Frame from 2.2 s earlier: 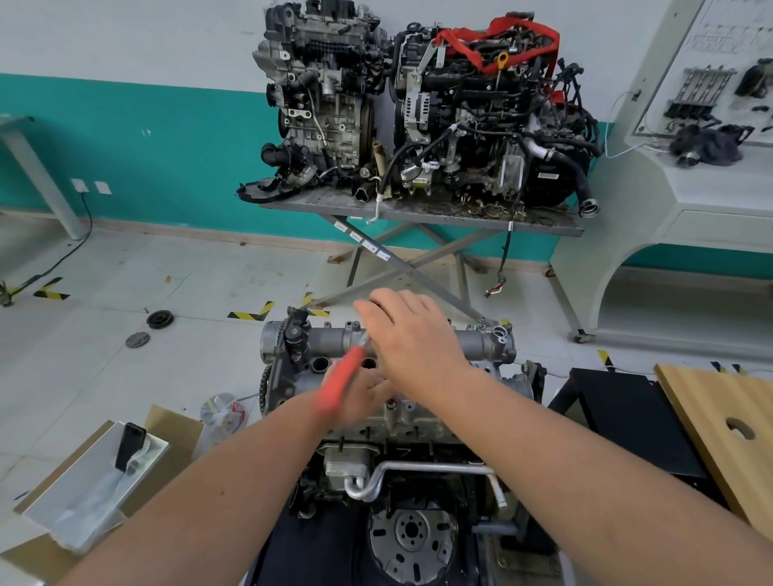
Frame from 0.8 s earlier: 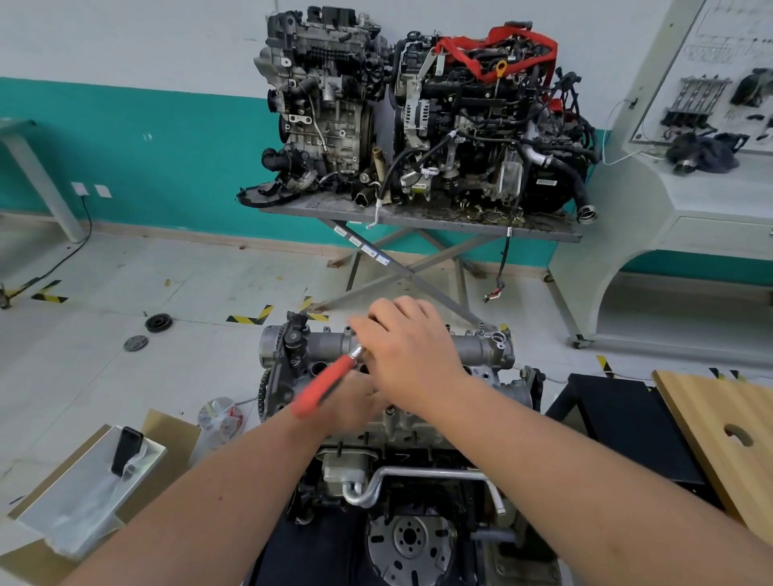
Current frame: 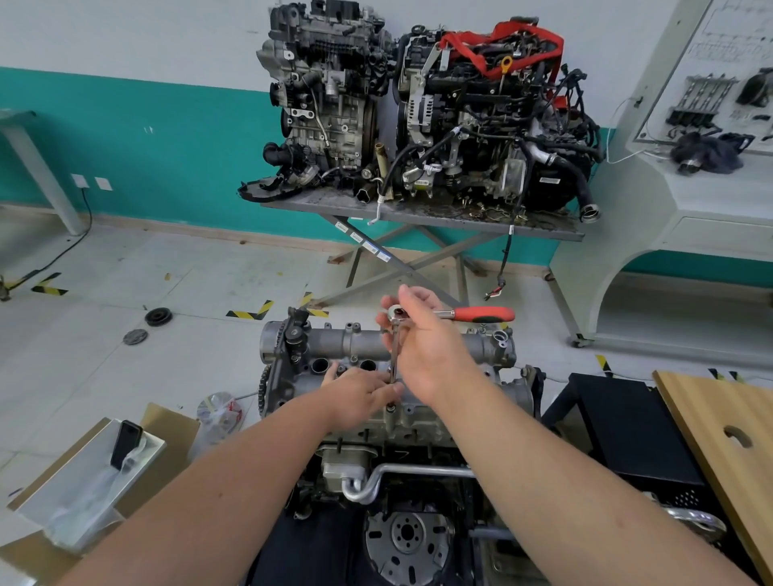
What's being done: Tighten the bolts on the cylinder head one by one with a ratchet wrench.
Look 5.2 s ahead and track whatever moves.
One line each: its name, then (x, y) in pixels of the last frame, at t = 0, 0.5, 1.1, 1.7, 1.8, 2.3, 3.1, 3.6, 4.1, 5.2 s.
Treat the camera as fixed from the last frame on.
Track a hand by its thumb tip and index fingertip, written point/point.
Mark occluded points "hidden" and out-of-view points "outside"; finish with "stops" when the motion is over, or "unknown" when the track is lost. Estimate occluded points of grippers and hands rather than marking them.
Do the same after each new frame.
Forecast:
red-handled ratchet wrench with extension: (451, 314) (343, 350) (367, 287) (407, 349) (385, 361) (343, 334) (435, 327) (348, 342) (351, 332) (357, 345)
left hand: (399, 381)/(398, 403) (392, 385)/(392, 397) (401, 383)/(400, 407) (390, 387)/(401, 410) (379, 394)/(392, 391) (397, 380)/(397, 407) (395, 381)/(396, 408) (392, 384)/(398, 399) (404, 383)/(401, 409) (400, 386)/(403, 410)
right hand: (397, 289)/(395, 292) (363, 321)/(372, 314) (378, 293)/(376, 311) (375, 310)/(365, 295) (372, 319)/(356, 308) (353, 325)/(347, 294) (386, 299)/(376, 276) (371, 323)/(369, 299) (357, 329)/(389, 333) (389, 320)/(379, 316)

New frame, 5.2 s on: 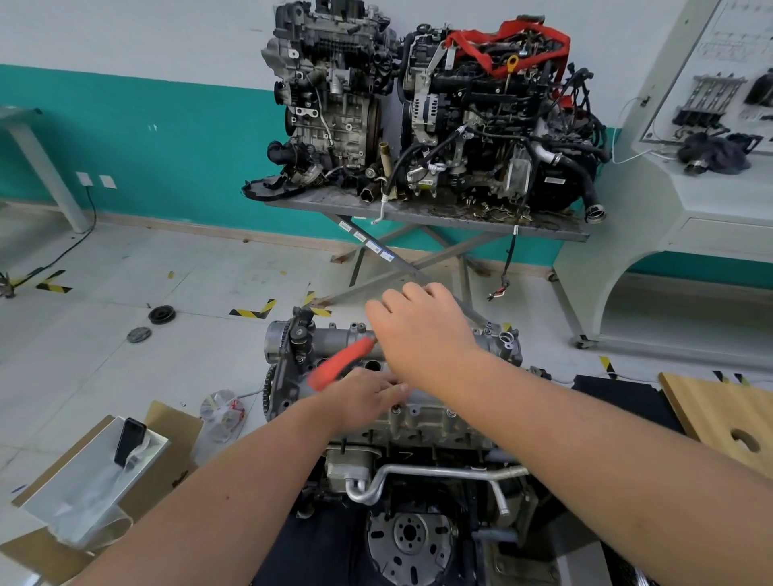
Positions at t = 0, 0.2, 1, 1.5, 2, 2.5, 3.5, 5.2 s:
red-handled ratchet wrench with extension: (362, 346) (351, 352) (439, 302) (450, 327) (435, 330) (413, 352) (444, 318) (347, 359)
left hand: (406, 387)/(408, 411) (403, 387)/(402, 395) (404, 385)/(402, 411) (398, 382)/(394, 413) (401, 383)/(384, 413) (401, 383)/(394, 410) (404, 389)/(387, 415) (391, 370)/(389, 382)
right hand: (396, 321)/(386, 317) (361, 339)/(361, 321) (401, 301)/(394, 290) (409, 308)/(397, 302) (390, 323)/(386, 314) (377, 322)/(368, 316) (382, 320)/(386, 314) (370, 339)/(353, 312)

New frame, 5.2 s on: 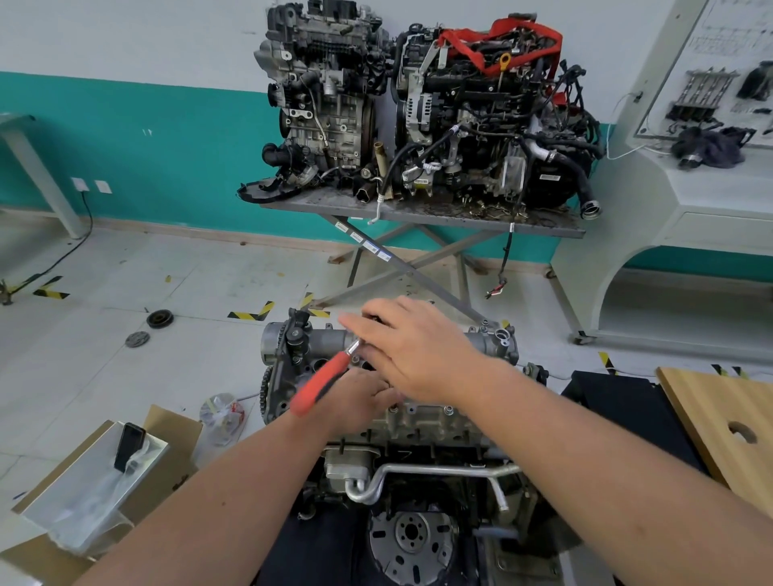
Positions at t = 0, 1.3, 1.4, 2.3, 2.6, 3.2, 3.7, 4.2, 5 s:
red-handled ratchet wrench with extension: (343, 359) (395, 361) (361, 356) (439, 300) (447, 311) (437, 372) (340, 313) (424, 285) (351, 299)
left hand: (387, 370)/(386, 381) (384, 383)/(387, 391) (385, 376)/(382, 368) (390, 282)/(406, 295) (441, 320)/(458, 299) (459, 341)/(428, 344) (388, 291)/(403, 301) (396, 300)/(393, 301) (387, 293)/(401, 303)
right hand: (364, 339)/(346, 312) (388, 328)/(366, 301) (376, 335)/(358, 301) (401, 287)/(389, 298) (402, 321)/(387, 307) (401, 364)/(383, 358) (379, 363)/(386, 391) (384, 399)/(404, 410) (387, 397)/(405, 402)

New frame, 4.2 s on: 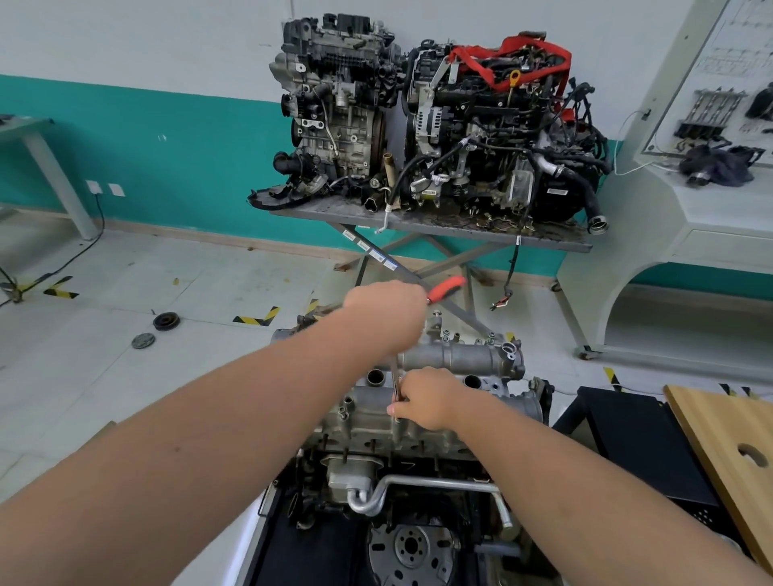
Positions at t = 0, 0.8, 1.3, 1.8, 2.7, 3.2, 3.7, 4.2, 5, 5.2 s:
red-handled ratchet wrench with extension: (432, 296) (360, 308) (463, 339) (347, 328) (458, 355) (349, 308) (387, 294) (396, 293) (455, 350) (398, 355)
left hand: (405, 310)/(402, 312) (396, 303)/(409, 313) (451, 334)/(432, 338) (382, 298)/(409, 300) (454, 339)/(430, 339) (378, 291)/(405, 308) (412, 293)/(421, 320) (423, 298)/(422, 319) (457, 329)/(421, 336) (420, 314)/(428, 316)
right hand: (389, 409)/(410, 420) (392, 407)/(410, 412) (394, 406)/(406, 394) (394, 409)/(405, 396) (393, 394)/(401, 390) (389, 409)/(406, 407) (391, 410)/(405, 401) (392, 410)/(403, 404) (400, 393)/(409, 404) (396, 393)/(402, 406)

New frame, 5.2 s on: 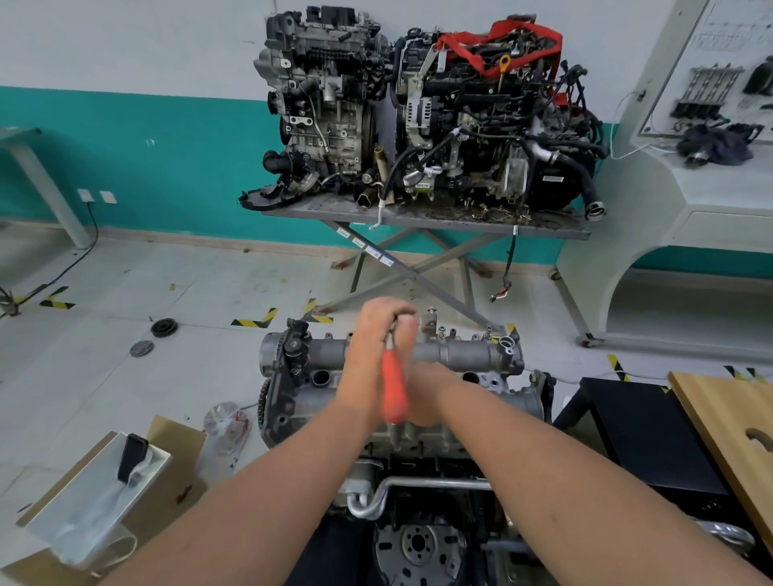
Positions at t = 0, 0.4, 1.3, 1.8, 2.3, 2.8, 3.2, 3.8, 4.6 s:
red-handled ratchet wrench with extension: (390, 356) (351, 298) (368, 350) (382, 291) (434, 368) (341, 306) (425, 299) (388, 358) (417, 295)
left hand: (409, 314)/(419, 315) (383, 301)/(392, 313) (384, 303)/(408, 304) (394, 310)/(400, 325) (447, 346)/(418, 346) (366, 296)/(389, 305) (423, 302)/(428, 334) (426, 331)/(405, 342) (419, 305)/(413, 328)
right hand: (391, 395)/(398, 409) (387, 413)/(404, 411) (387, 406)/(399, 411) (391, 414)/(405, 421) (417, 384)/(412, 371) (389, 410)/(403, 428) (387, 415)/(401, 416) (391, 414)/(401, 435) (389, 415)/(401, 411)

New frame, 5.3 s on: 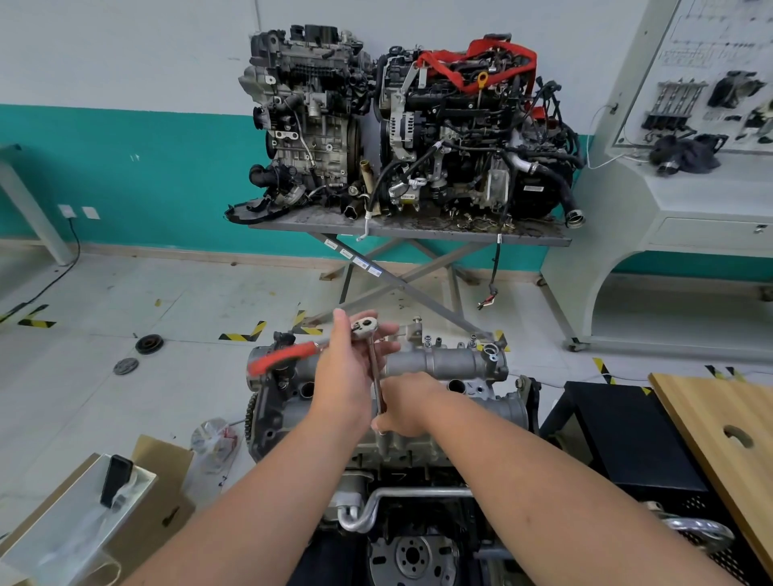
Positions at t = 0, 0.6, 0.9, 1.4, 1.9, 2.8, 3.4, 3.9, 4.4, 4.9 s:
red-handled ratchet wrench with extension: (315, 347) (412, 318) (395, 368) (320, 323) (383, 306) (338, 310) (429, 338) (319, 352) (368, 305) (419, 354)
left hand: (343, 310)/(379, 315) (412, 331)/(397, 349) (399, 351)/(379, 356) (346, 310)/(370, 322) (389, 312)/(377, 345) (366, 308)/(378, 319) (415, 331)/(393, 338) (350, 310)/(382, 315) (384, 312)/(381, 341) (403, 341)/(380, 351)
right hand: (377, 422)/(389, 446) (375, 425)/(390, 429) (377, 422)/(385, 427) (374, 419)/(387, 426) (373, 423)/(383, 423) (374, 420)/(394, 427) (381, 419)/(394, 424) (384, 417)/(387, 435) (374, 422)/(389, 420) (378, 419)/(385, 424)

